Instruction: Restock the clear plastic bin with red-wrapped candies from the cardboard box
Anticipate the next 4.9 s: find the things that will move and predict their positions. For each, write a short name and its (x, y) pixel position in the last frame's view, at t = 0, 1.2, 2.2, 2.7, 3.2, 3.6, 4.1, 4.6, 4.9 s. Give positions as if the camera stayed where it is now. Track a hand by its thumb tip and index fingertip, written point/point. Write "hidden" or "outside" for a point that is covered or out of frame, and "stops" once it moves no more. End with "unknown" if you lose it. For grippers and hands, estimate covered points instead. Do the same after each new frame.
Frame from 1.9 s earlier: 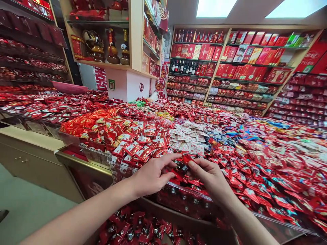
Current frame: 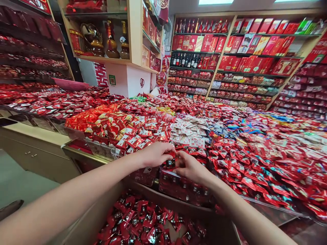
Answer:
red and black wrapped candy: hidden hidden hidden hidden hidden (174, 212) (171, 212) (175, 207) (199, 175)
left hand: (172, 157)/(178, 157) (173, 166)/(173, 169) (171, 161)/(177, 158) (154, 230)/(159, 232) (152, 224)/(160, 216) (175, 215)/(180, 204) (169, 216)/(173, 211) (172, 209)/(170, 199) (161, 200)/(164, 191)
right hand: (175, 172)/(172, 160) (180, 171)/(173, 166) (178, 221)/(171, 223) unknown

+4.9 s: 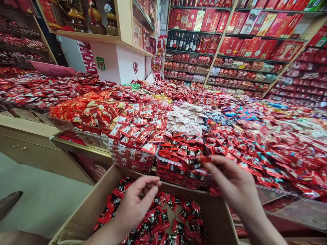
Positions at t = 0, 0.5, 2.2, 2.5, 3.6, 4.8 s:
red and black wrapped candy: (196, 163) (176, 147) hidden hidden hidden hidden
left hand: (156, 188)/(160, 179) (165, 153)/(171, 145) (154, 221)/(161, 223) (154, 215)/(159, 217) (174, 205)/(179, 196) (167, 219)/(165, 219)
right hand: (204, 168)/(202, 162) (182, 148)/(176, 146) (165, 242)/(177, 233) (175, 242)/(172, 232) (183, 217)/(177, 200) (191, 162)/(189, 162)

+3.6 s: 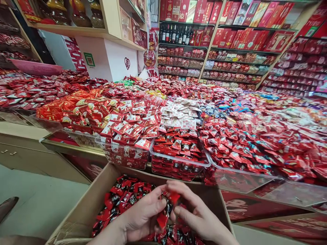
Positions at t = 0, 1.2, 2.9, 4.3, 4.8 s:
left hand: (168, 198)/(173, 189) (163, 211)/(162, 212) (160, 215)/(161, 203) unknown
right hand: (177, 208)/(170, 193) (183, 156)/(182, 156) unknown

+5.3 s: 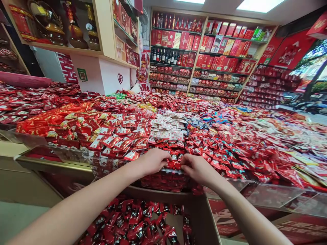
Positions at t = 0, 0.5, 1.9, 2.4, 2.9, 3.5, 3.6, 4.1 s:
red and black wrapped candy: hidden hidden hidden hidden (157, 209) (156, 208) (155, 210) (196, 185)
left hand: (167, 163)/(173, 162) (166, 164)/(173, 162) (141, 228)/(146, 229) unknown

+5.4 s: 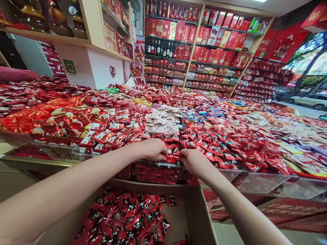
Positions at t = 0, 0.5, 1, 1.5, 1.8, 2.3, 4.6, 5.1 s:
left hand: (164, 158)/(164, 161) (159, 154)/(162, 155) (151, 157)/(151, 160) (149, 158)/(149, 160) (148, 158)/(154, 156) (165, 166)/(164, 166) (126, 192)/(129, 191) unknown
right hand: (183, 158)/(180, 159) (185, 161)/(182, 164) (179, 161)/(178, 166) (178, 160)/(178, 165) (179, 160)/(177, 165) (155, 196)/(159, 175) (169, 148)/(167, 149) (168, 145)/(168, 148)

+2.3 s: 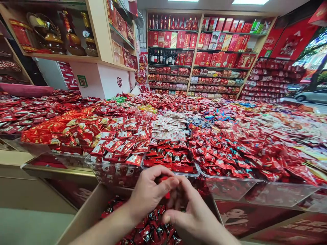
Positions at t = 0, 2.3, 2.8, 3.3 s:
left hand: (174, 175)/(174, 175) (135, 201)/(138, 200) unknown
right hand: (166, 208)/(169, 185) (177, 154)/(175, 155) (176, 151)/(176, 154) (169, 159)/(169, 152)

